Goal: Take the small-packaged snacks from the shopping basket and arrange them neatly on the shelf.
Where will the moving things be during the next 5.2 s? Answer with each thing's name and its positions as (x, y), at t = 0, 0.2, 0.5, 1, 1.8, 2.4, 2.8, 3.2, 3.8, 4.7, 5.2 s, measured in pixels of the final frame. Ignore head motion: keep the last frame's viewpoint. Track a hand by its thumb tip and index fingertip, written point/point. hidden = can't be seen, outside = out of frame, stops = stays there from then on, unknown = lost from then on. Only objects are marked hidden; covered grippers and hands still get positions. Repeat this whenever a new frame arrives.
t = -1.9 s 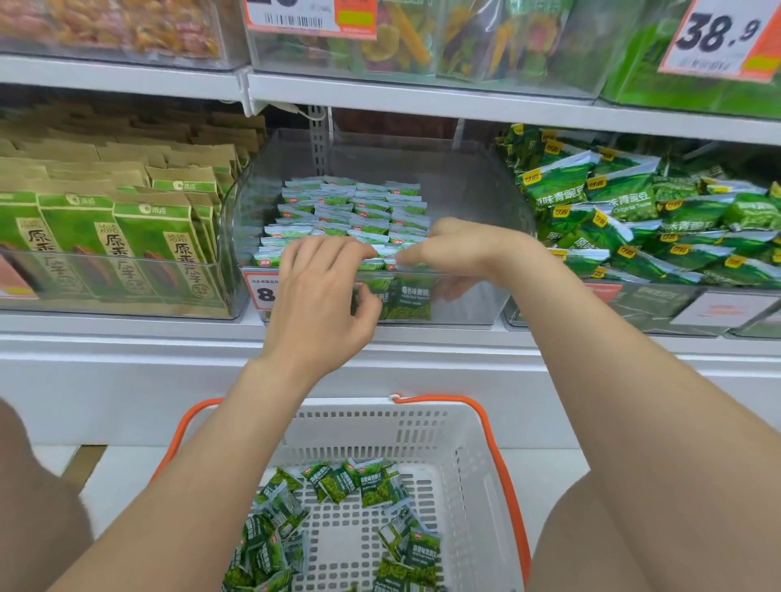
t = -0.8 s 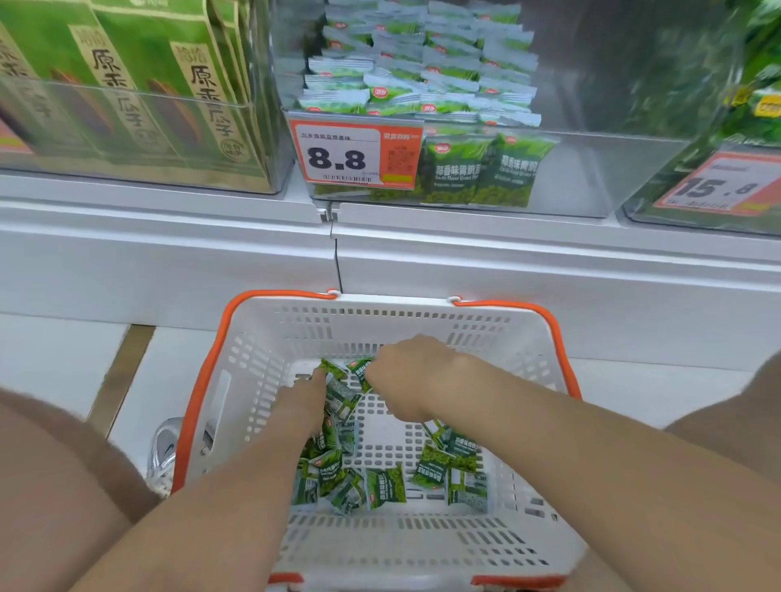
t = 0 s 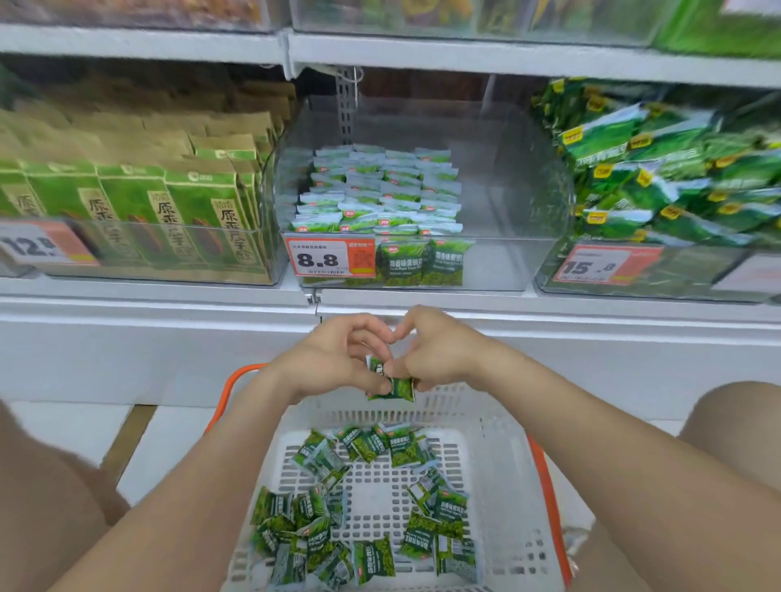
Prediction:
small green pea snack packet: (390, 381) (406, 338) (406, 312) (476, 169) (460, 167) (463, 176) (465, 182) (467, 188) stops
small green pea snack packet: (419, 536) (419, 536) (419, 536) (419, 536) (419, 536) (419, 536) (419, 536) (419, 536) (419, 536) (418, 480) (408, 403)
clear plastic display bin: (415, 201) (415, 201) (415, 201) (415, 201) (415, 201) (415, 201) (415, 201) (415, 220) (409, 223) stops
left hand: (388, 392)/(392, 347) (394, 342)/(388, 329) (393, 286)/(394, 295) (428, 207)/(418, 197) (438, 219)/(414, 206) (410, 251)/(375, 238) (406, 266)/(371, 255) (400, 275)/(371, 276) (399, 437)/(398, 438) (380, 453)/(368, 461) (391, 384)/(389, 399)
right hand: (383, 367)/(396, 338) (407, 340)/(409, 318) (403, 320)/(407, 315) (476, 176)/(487, 152) (469, 162)/(479, 150) (461, 172)/(446, 156) (467, 201)/(451, 193) (417, 307)/(422, 306) (454, 460)/(449, 459) (416, 485)/(422, 480) (398, 403)/(398, 390)

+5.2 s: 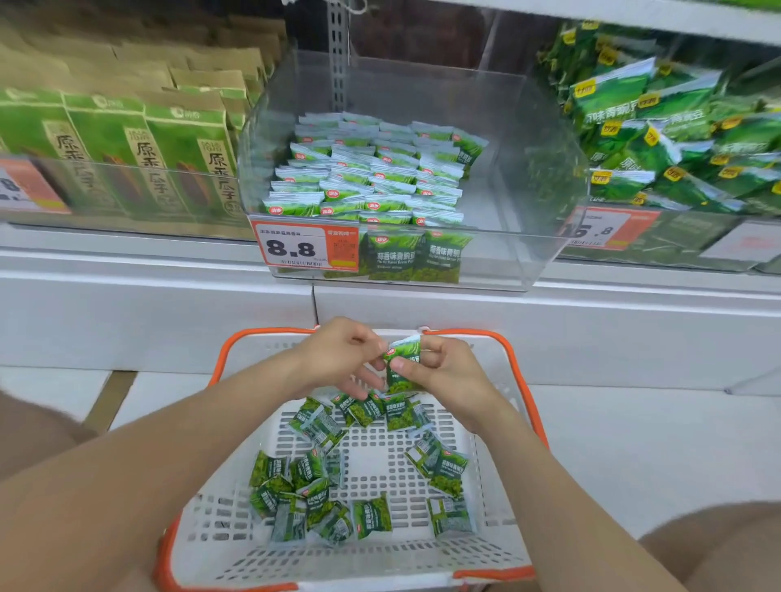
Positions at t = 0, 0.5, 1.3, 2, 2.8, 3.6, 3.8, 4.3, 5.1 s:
small green pea snack packet: (403, 364) (426, 329) hidden hidden (472, 155) stops
small green pea snack packet: (449, 515) (449, 515) (449, 515) (449, 515) (449, 515) (441, 509) (409, 420) (417, 354) (461, 199)
left hand: (386, 345)/(383, 360) (415, 290)/(405, 293) (447, 207)/(443, 194) (447, 202)/(431, 194) (395, 422)/(380, 430) (391, 431)/(376, 441) (381, 423)/(394, 415) (403, 346)/(407, 349) (398, 175)/(409, 164)
right hand: (393, 364)/(392, 352) (393, 336)/(403, 325) (481, 161)/(500, 124) (509, 141)/(507, 104) (448, 425)/(449, 428) (446, 499)/(431, 486) (419, 435)/(405, 422) (419, 339)/(409, 350) (454, 196)/(460, 205)

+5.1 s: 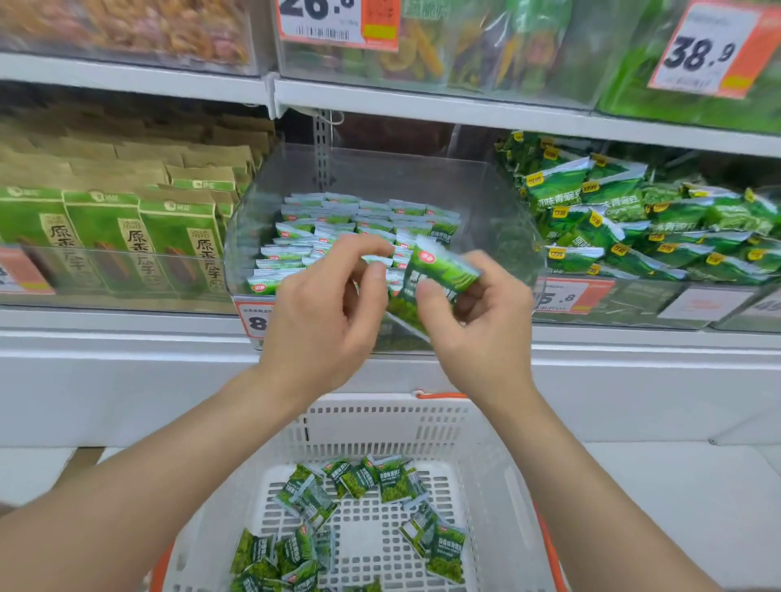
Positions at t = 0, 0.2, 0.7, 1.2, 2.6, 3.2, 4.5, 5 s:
small green pea snack packet: (430, 283) (463, 216) (445, 236) (441, 231) (443, 237) (443, 237) hidden hidden
small green pea snack packet: (447, 552) (447, 552) (447, 552) (447, 552) (414, 522) (384, 447) (447, 249) (443, 248)
left hand: (371, 265)/(381, 253) (387, 259)/(384, 261) (389, 268)/(382, 286) (387, 264)/(379, 264) (374, 490)/(374, 480) (385, 484)/(357, 462) (396, 286)/(395, 281) (402, 289)/(392, 275)
right hand: (423, 280)/(430, 286) (455, 220)/(469, 232) (457, 231)/(473, 198) (466, 229)/(456, 216) (430, 519)/(413, 504) (384, 455)/(381, 437) (446, 243)/(458, 204) (466, 228)/(455, 214)

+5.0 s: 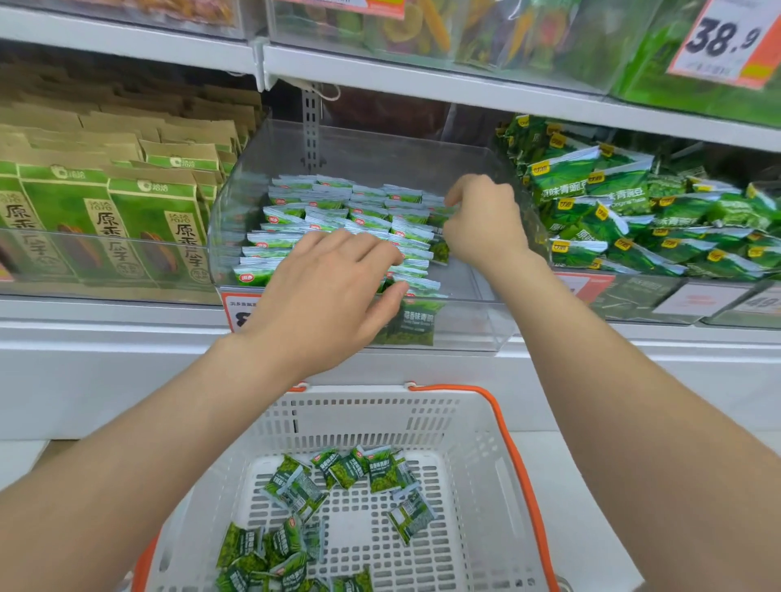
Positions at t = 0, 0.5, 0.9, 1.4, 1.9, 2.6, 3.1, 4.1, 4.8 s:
small green pea snack packet: (410, 513) (410, 513) (403, 522) (394, 514) (364, 427) (449, 266) (442, 241) hidden (444, 246)
small green pea snack packet: (282, 541) (282, 541) (282, 541) (282, 541) (282, 541) (282, 541) (282, 541) (282, 541) (293, 566)
left hand: (402, 283)/(390, 267) (369, 448)/(357, 448) (352, 472)/(339, 480) (346, 467)/(330, 478) (366, 456)/(365, 416) (416, 294)/(369, 270) (391, 263)/(369, 273) (399, 364)/(380, 369) (256, 550)/(306, 515)
right hand: (466, 218)/(454, 203) (396, 414)/(391, 412) (431, 516)/(419, 513) (407, 534)/(408, 523) (359, 439)/(359, 420) (446, 277)/(453, 275) (460, 236)/(457, 221) (438, 255)/(435, 258) (377, 551)/(380, 562)

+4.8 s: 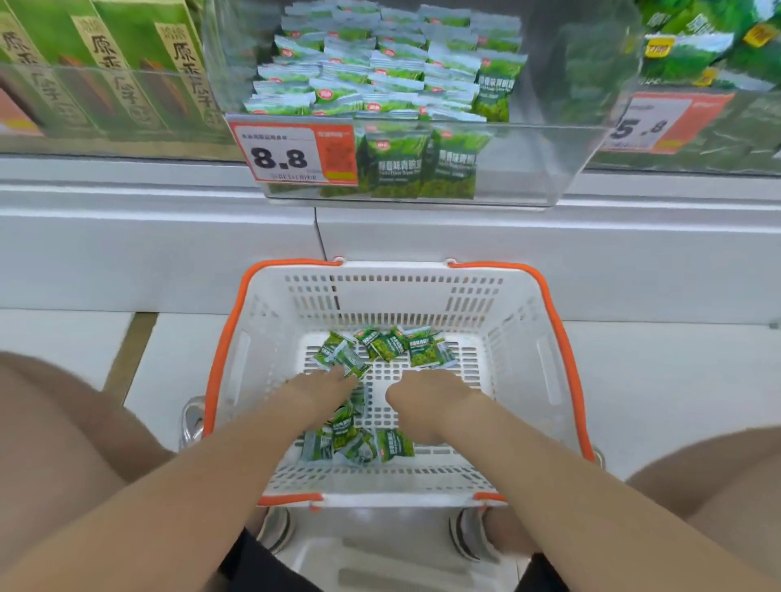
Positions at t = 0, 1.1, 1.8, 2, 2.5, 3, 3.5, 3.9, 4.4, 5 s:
small green pea snack packet: (340, 415) (418, 328) (524, 62) (495, 93) (493, 91) stops
small green pea snack packet: (394, 443) (394, 443) (394, 443) (394, 443) (394, 443) (394, 443) (394, 443) (399, 447) (410, 411) (410, 354)
left hand: (308, 400)/(350, 378) (411, 290)/(417, 296) (420, 96)/(412, 124) (420, 101)/(408, 134) (419, 101)/(409, 136) (415, 167)/(414, 168) (378, 416)/(378, 418) (395, 454)/(404, 424) (398, 410)/(415, 399) (405, 322)/(402, 329)
right hand: (412, 404)/(415, 411) (405, 344)/(416, 334) (507, 55)/(542, 45) (517, 83)/(528, 46) (511, 91)/(528, 58) (524, 69)/(508, 71) (464, 409)/(463, 416) (462, 422)/(453, 424) (422, 416)/(435, 390) (412, 359)/(420, 340)

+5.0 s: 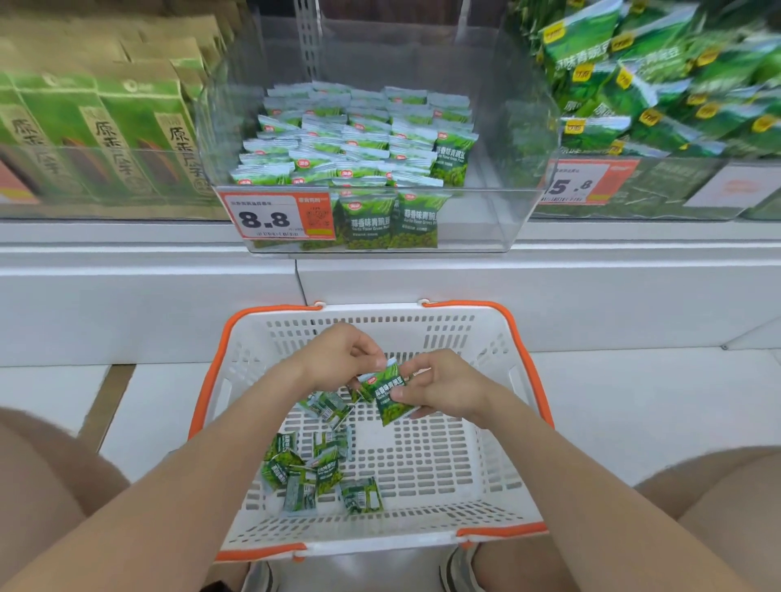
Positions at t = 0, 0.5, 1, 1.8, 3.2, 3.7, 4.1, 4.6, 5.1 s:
small green pea snack packet: (389, 392) (476, 173) (452, 162) (452, 153) (452, 153) (452, 153) (452, 153) hidden hidden
small green pea snack packet: (325, 469) (325, 469) (325, 469) (325, 469) (369, 398) (382, 367) (455, 214) (453, 158) (450, 159)
left hand: (383, 362)/(381, 368) (381, 189)/(392, 178) (399, 204)/(388, 184) (385, 311)/(392, 307) (365, 388)/(373, 380) (390, 339)/(386, 334) (399, 184)/(401, 174) (401, 197)/(396, 184) (401, 200)/(399, 173)
right hand: (391, 397)/(398, 378) (464, 190)/(479, 184) (466, 159)/(471, 151) (446, 177)/(444, 181) (366, 412)/(370, 398) (372, 375)/(412, 370) (438, 249)/(450, 224) (469, 159)/(469, 130) (466, 166)/(480, 129)

